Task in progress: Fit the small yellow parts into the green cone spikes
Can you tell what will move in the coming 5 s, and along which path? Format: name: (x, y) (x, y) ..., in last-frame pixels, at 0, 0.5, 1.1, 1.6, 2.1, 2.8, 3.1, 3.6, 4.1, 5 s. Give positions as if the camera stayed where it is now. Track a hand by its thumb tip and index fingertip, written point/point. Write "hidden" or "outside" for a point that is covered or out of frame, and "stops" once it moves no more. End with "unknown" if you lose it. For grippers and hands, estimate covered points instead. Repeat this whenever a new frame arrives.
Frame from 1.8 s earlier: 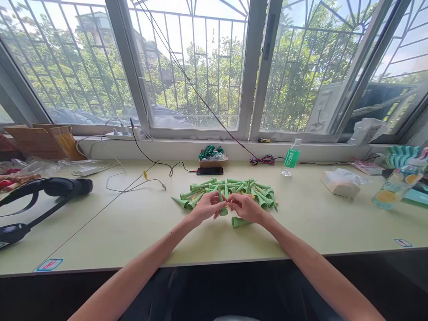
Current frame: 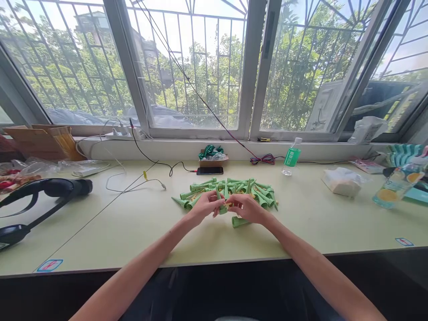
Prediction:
right hand: (228, 209)/(227, 207) (228, 208)/(228, 207) (229, 205)/(235, 212) (231, 203)/(236, 211) (230, 203)/(231, 207) (229, 205)/(226, 204) (229, 205)/(227, 206) (230, 204)/(231, 211) stops

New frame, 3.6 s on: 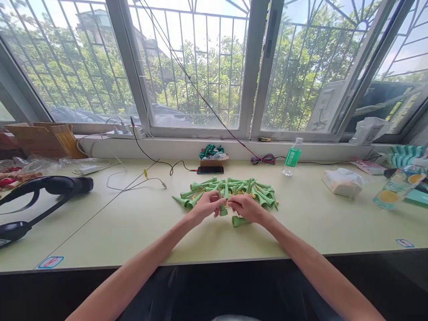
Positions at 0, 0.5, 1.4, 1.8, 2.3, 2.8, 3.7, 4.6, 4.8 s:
right hand: (229, 203)/(230, 211) (228, 206)/(229, 211) (229, 204)/(230, 210) (229, 205)/(228, 209) (229, 204)/(228, 209) (230, 204)/(228, 209) (230, 204)/(228, 207) (229, 205)/(225, 199) (229, 205)/(227, 201)

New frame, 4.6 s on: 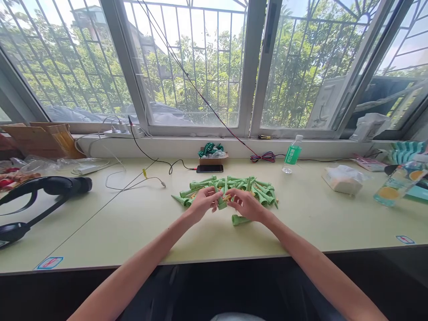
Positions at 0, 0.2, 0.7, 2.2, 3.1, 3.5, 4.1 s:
right hand: (229, 203)/(225, 198) (229, 204)/(226, 200) (228, 203)/(231, 207) (229, 200)/(230, 205) (229, 202)/(225, 200) (229, 202)/(227, 203) (229, 202)/(227, 204)

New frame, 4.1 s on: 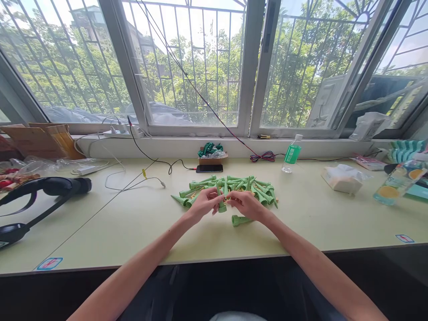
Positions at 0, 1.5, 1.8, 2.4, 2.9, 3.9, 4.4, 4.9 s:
right hand: (229, 201)/(227, 204) (229, 200)/(235, 209) (229, 200)/(236, 208) (229, 199)/(235, 208) (229, 200)/(234, 209) (229, 202)/(224, 200) stops

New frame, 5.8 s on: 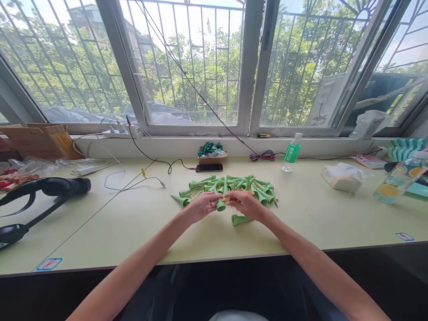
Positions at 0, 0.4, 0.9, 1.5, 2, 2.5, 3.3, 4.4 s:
right hand: (228, 203)/(224, 200) (228, 202)/(226, 205) (228, 202)/(231, 209) (227, 203)/(233, 210) (228, 203)/(235, 211) (229, 202)/(235, 210) (229, 200)/(231, 205) (231, 198)/(234, 206)

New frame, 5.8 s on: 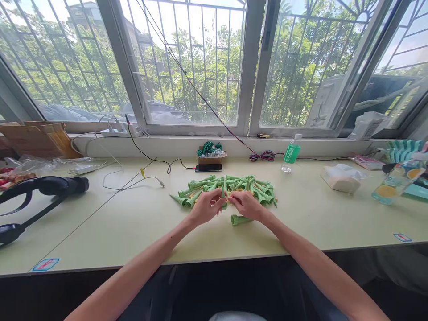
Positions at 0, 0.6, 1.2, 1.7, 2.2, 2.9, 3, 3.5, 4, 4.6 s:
right hand: (230, 198)/(234, 206) (229, 200)/(233, 207) (228, 201)/(231, 208) (231, 201)/(236, 207) (231, 195)/(236, 203) (232, 190)/(238, 200) (232, 190)/(237, 200) (231, 192)/(236, 201) (230, 196)/(234, 204) (230, 196)/(236, 205)

